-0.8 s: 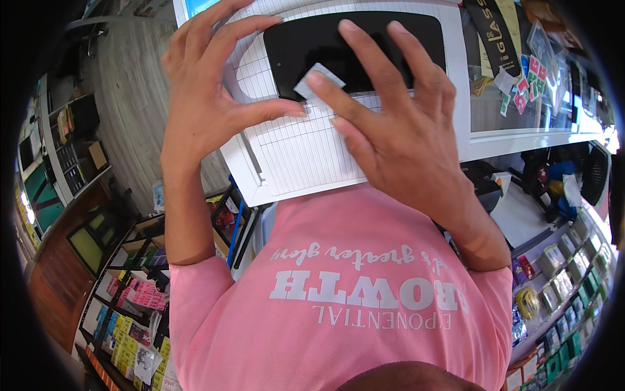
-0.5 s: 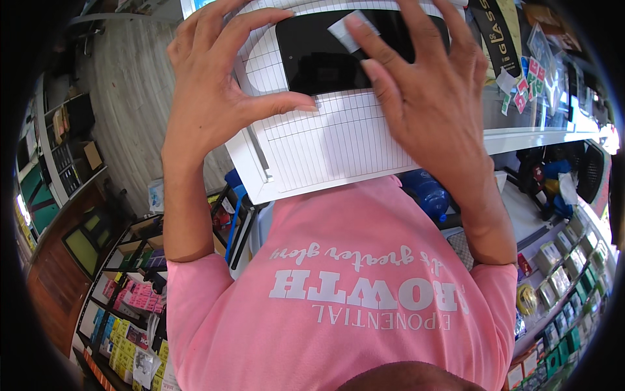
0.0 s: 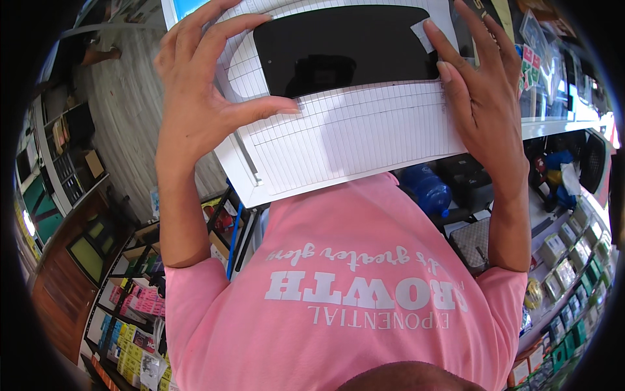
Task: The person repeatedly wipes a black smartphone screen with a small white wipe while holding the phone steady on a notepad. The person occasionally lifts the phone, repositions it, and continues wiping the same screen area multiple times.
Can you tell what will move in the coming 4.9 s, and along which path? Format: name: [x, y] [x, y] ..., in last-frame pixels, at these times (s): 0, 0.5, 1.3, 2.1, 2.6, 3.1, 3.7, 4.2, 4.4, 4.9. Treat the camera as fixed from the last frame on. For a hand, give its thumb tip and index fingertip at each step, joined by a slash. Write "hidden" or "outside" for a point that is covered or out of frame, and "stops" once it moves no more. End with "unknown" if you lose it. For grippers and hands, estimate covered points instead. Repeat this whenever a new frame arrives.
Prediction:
small white wipe: [425, 35] [392, 72] [312, 21] [397, 71] [347, 18] [429, 54] [464, 97] [480, 83] stops
left hand: [285, 108]/[265, 20] [276, 118]/[257, 21] [296, 108]/[269, 14] [276, 114]/[253, 24] [289, 106]/[270, 16] [287, 101]/[272, 16] [285, 104]/[263, 15] [279, 132]/[237, 51] [378, 163]/[352, 90] [428, 178]/[421, 133]
right hand: [447, 70]/[438, 39] [411, 106]/[390, 70] [347, 49]/[337, 14] [424, 98]/[397, 71] [377, 53]/[363, 14] [439, 85]/[431, 48] [463, 107]/[467, 96] [508, 45]/[502, 39] [450, 21]/outside [466, 4]/outside

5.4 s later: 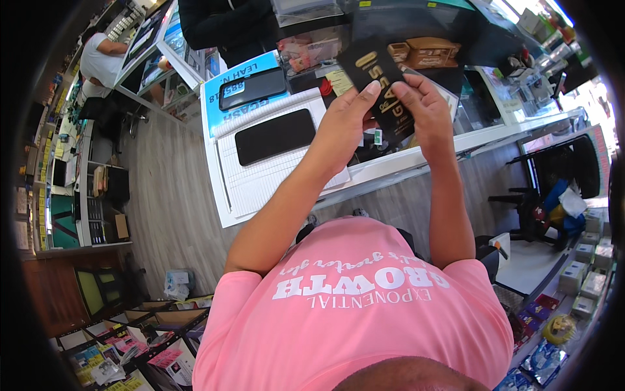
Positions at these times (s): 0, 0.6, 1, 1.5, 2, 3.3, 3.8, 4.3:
black glass screen protector with gold lettering: [379, 90] [436, 104] [463, 78] [488, 85] [466, 122] [217, 200] [339, 126] [384, 108]
left hand: [372, 86]/[379, 80] [413, 87]/[419, 77] [447, 70]/[429, 43] [510, 141]/[509, 93] [445, 29]/[421, 17] [195, 211]/[206, 180] [354, 142]/[363, 121] [407, 132]/[395, 100]
right hand: [399, 83]/[394, 73] [437, 106]/[453, 61] [467, 84]/[431, 63] [506, 90]/[474, 57] [491, 130]/[458, 110] [344, 140]/[347, 139] [363, 180]/[373, 113] [395, 151]/[409, 104]

